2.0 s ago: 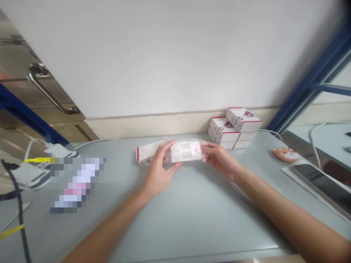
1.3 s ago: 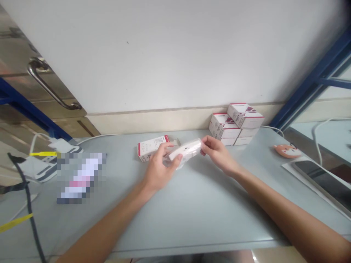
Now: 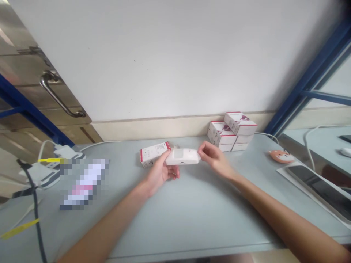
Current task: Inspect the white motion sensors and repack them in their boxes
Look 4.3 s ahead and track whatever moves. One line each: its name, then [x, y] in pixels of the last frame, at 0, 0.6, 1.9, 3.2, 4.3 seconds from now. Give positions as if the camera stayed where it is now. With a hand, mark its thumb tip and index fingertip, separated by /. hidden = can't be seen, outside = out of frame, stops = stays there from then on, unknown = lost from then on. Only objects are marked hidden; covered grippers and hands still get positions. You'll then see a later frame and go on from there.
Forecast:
white motion sensor in plastic bag: [183, 156] [180, 168] [199, 141] [187, 140] [186, 141]
red and white sensor box: [154, 153] [154, 153] [177, 158] [173, 155] [171, 155]
left hand: [171, 149]/[181, 161] [175, 151]/[186, 159] [183, 167]/[180, 150] [180, 161]/[175, 148] [181, 160]/[174, 146]
right hand: [198, 151]/[203, 155] [184, 184]/[179, 156] [192, 154]/[198, 142] [190, 163]/[184, 144] [195, 160]/[198, 135]

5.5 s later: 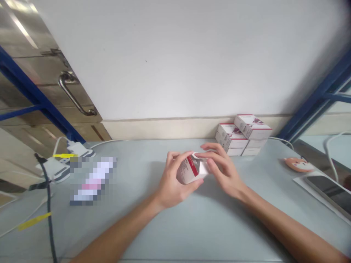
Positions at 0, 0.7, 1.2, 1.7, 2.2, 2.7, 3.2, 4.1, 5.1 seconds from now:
red and white sensor box: [190, 169] [192, 172] [194, 172] [195, 175] [188, 174] [171, 157] [168, 156] [156, 141] [156, 141]
red and white sensor box: [253, 126] [253, 126] [253, 126] [253, 126] [253, 126] [253, 126] [252, 124] [251, 123] [185, 155]
left hand: [199, 179]/[192, 152] [204, 185]/[192, 156] [205, 184]/[203, 162] [205, 185]/[203, 164] [197, 170]/[189, 151] [161, 144]/[163, 146] [183, 178]/[190, 165] [153, 152]/[158, 142] [192, 166]/[175, 143]
right hand: [207, 159]/[197, 155] [203, 166]/[192, 149] [202, 165]/[191, 146] [202, 169]/[192, 146] [196, 178]/[197, 147] [204, 159]/[197, 146] [246, 130]/[263, 120] [248, 129]/[260, 121] [199, 165]/[196, 151]

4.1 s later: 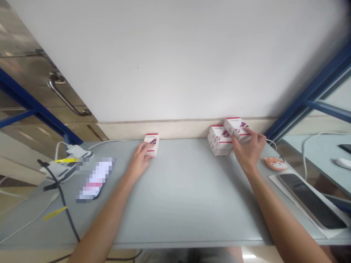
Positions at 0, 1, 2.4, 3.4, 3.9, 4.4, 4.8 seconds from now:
red and white sensor box: [237, 129] [176, 159] [189, 166] [184, 164] [187, 177] [180, 168] [180, 166]
left hand: [148, 154]/[153, 145] [182, 170]/[168, 149] [186, 176]/[186, 165] [183, 176]/[184, 168] [182, 184]/[179, 179] [173, 174]/[179, 158] [180, 176]/[175, 151]
right hand: [234, 135]/[245, 128] [188, 169]/[187, 155] [196, 171]/[194, 161] [198, 174]/[189, 172] [191, 183]/[190, 177] [203, 170]/[189, 162] [195, 169]/[190, 164]

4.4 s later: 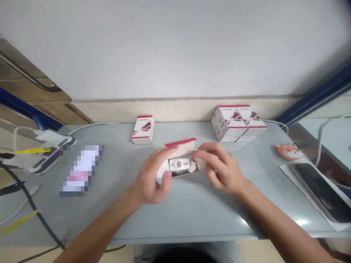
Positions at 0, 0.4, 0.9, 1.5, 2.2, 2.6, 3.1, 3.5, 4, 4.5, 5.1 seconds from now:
red and white sensor box: [180, 164] [180, 159] [181, 159] [182, 160] [182, 156] [182, 158] [171, 144] [173, 143] [184, 152] [186, 156] [187, 157]
white motion sensor: [179, 164] [179, 155] [180, 153] [179, 151] [184, 152] [180, 148] [174, 143] [175, 143] hidden hidden [203, 155]
small white ball-joint mount: hidden hidden [207, 142] hidden hidden hidden [195, 153] stops
left hand: [170, 171]/[179, 151] [180, 170]/[173, 139] [181, 167]/[175, 140] [180, 167]/[174, 138] [178, 159]/[179, 154] [178, 161]/[188, 159] [175, 154]/[165, 144] [173, 155]/[165, 143] [176, 159]/[185, 155] [179, 165]/[194, 161] [175, 166]/[186, 145]
right hand: [209, 164]/[192, 156] [200, 162]/[193, 156] [213, 146]/[213, 146] [199, 152]/[197, 152] [199, 160]/[193, 154] [192, 162]/[188, 154] [204, 148]/[207, 148] [204, 146]/[204, 142] [199, 155]/[193, 148] [200, 154]/[200, 155] [206, 147]/[206, 148]

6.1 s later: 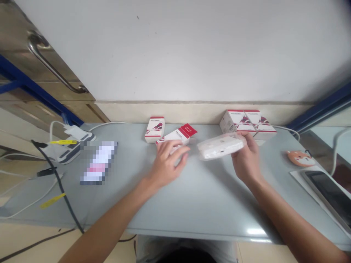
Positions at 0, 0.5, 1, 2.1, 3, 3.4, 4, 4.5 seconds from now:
white motion sensor: [220, 146] [204, 150] [197, 152] [194, 154] [193, 160] [193, 160] [193, 164] [199, 165]
clear plastic bag: [222, 145] [207, 149] [203, 150] [219, 128] [208, 134] stops
left hand: [184, 156]/[190, 149] [196, 161]/[191, 147] [187, 147]/[192, 144] [185, 151]/[191, 143] [187, 152]/[201, 155] [187, 154]/[201, 158] [188, 156]/[200, 162] [192, 157]/[202, 161]
right hand: [235, 135]/[235, 139] [222, 139]/[223, 139] [215, 150]/[216, 152] [221, 133]/[221, 131] [203, 141]/[197, 148] [218, 130]/[213, 144] [273, 111]/[253, 126] [318, 103]/[291, 121]

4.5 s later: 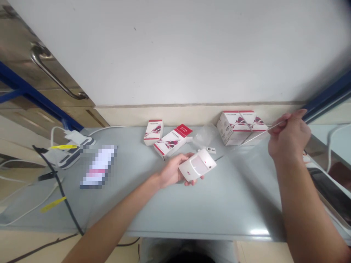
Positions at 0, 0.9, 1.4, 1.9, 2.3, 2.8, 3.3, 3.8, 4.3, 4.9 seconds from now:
white motion sensor: [197, 165] [197, 167] [196, 166] [192, 162] [186, 157] [184, 155] [181, 152] [186, 155] [188, 157] [190, 157]
clear plastic bag: [205, 137] [205, 137] [205, 137] [205, 137] [205, 137] [205, 137] [211, 131] [215, 134] [207, 137] [200, 139]
left hand: [190, 158]/[200, 161] [192, 157]/[199, 162] [189, 159]/[197, 162] [186, 156]/[194, 157] [179, 151]/[190, 152] [177, 149]/[189, 149] [175, 149]/[186, 148] [177, 151]/[189, 149] [180, 152]/[191, 149] [184, 150]/[192, 149]
right hand: [306, 102]/[283, 120] [285, 105]/[274, 123] [274, 110]/[274, 112] [256, 116]/[255, 124] [211, 139]/[210, 138] [203, 146]/[197, 138] [215, 135]/[214, 135] [233, 124]/[225, 126] [221, 129]/[213, 132] [214, 133]/[198, 140]

